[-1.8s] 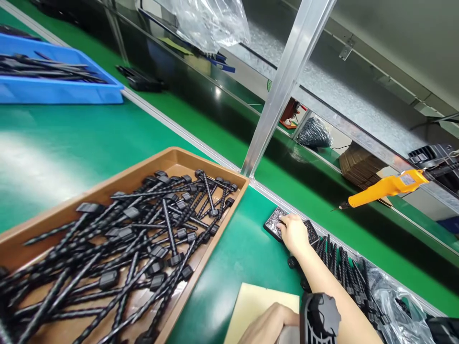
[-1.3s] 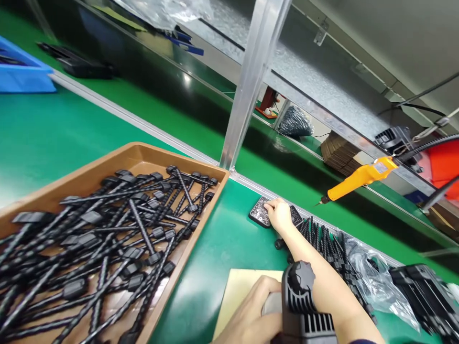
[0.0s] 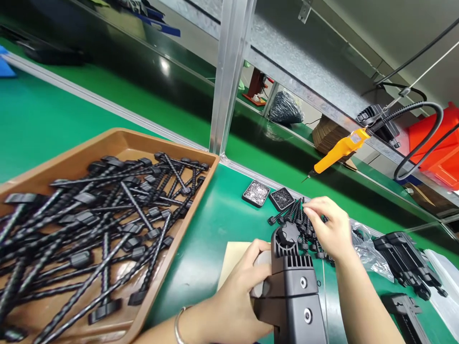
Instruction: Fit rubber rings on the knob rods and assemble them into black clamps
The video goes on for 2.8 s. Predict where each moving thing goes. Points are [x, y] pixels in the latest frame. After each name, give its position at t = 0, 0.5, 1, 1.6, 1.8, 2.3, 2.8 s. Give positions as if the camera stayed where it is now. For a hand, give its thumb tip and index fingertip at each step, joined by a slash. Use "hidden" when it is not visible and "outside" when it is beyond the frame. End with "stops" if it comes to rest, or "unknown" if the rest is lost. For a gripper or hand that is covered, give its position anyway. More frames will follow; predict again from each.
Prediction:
black plastic clamp: [294, 289] [296, 271] [295, 273] [296, 275] [294, 276] [295, 290] [295, 293]
small screw: hidden hidden hidden [285, 201] [287, 194] [305, 277] hidden
left hand: [272, 312]/[290, 285] [280, 308]/[287, 287] [280, 326]/[290, 281] [279, 328]/[287, 284] [280, 326]/[287, 284] [279, 303]/[291, 288] [277, 302]/[292, 284]
right hand: [304, 210]/[298, 212] [278, 202]/[281, 200] [279, 200]/[282, 198] [282, 197]/[284, 198] [287, 192]/[288, 196] [300, 292]/[309, 302] [290, 288]/[314, 286]

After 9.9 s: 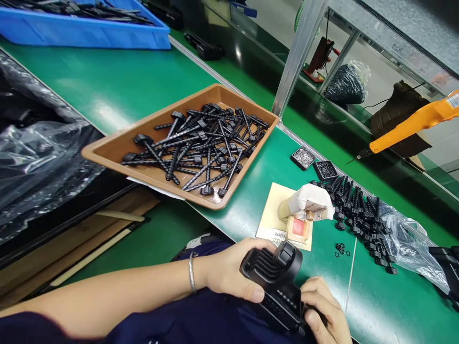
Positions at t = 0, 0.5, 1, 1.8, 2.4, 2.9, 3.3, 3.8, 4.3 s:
left hand: [259, 307]/[278, 265] [260, 296]/[279, 263] unknown
right hand: [305, 321]/[296, 308] [309, 304]/[301, 320] [306, 316]/[298, 325] [303, 314]/[298, 308] [309, 320]/[293, 317] [309, 314]/[304, 330] [300, 319]/[300, 306] [289, 336]/[299, 303] [294, 342]/[296, 309]

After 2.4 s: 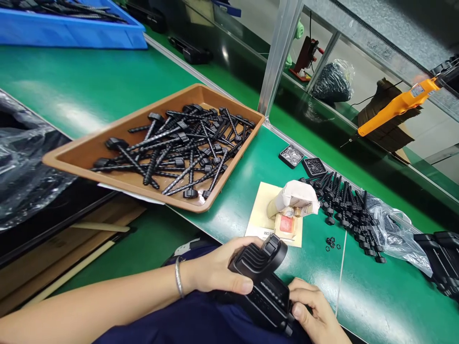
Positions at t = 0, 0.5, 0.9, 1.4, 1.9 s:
left hand: [245, 294]/[267, 256] [246, 284]/[265, 255] stops
right hand: [296, 315]/[283, 314] [296, 309]/[294, 325] [287, 315]/[289, 303] [277, 333]/[288, 299] [281, 339]/[286, 306]

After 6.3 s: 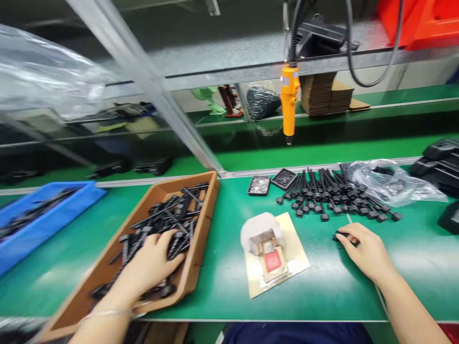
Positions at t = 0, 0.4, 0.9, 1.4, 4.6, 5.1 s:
black knob rod: hidden [166, 251] hidden hidden hidden [294, 335]
right hand: [338, 232]/[338, 234] [332, 246]/[331, 245] [284, 286]/[284, 294] [342, 244]/[338, 244] unknown

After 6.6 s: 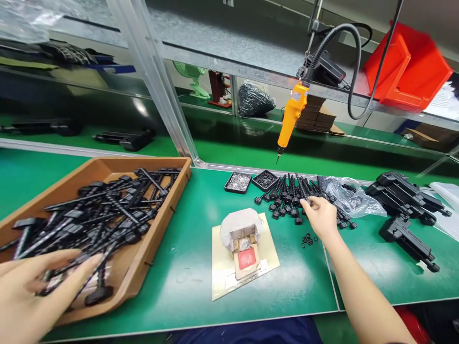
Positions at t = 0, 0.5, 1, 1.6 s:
black knob rod: hidden hidden [190, 291] [209, 338]
right hand: [301, 200]/[304, 201] [308, 241]/[303, 241] [306, 246]/[302, 252] [272, 307]/[270, 308]

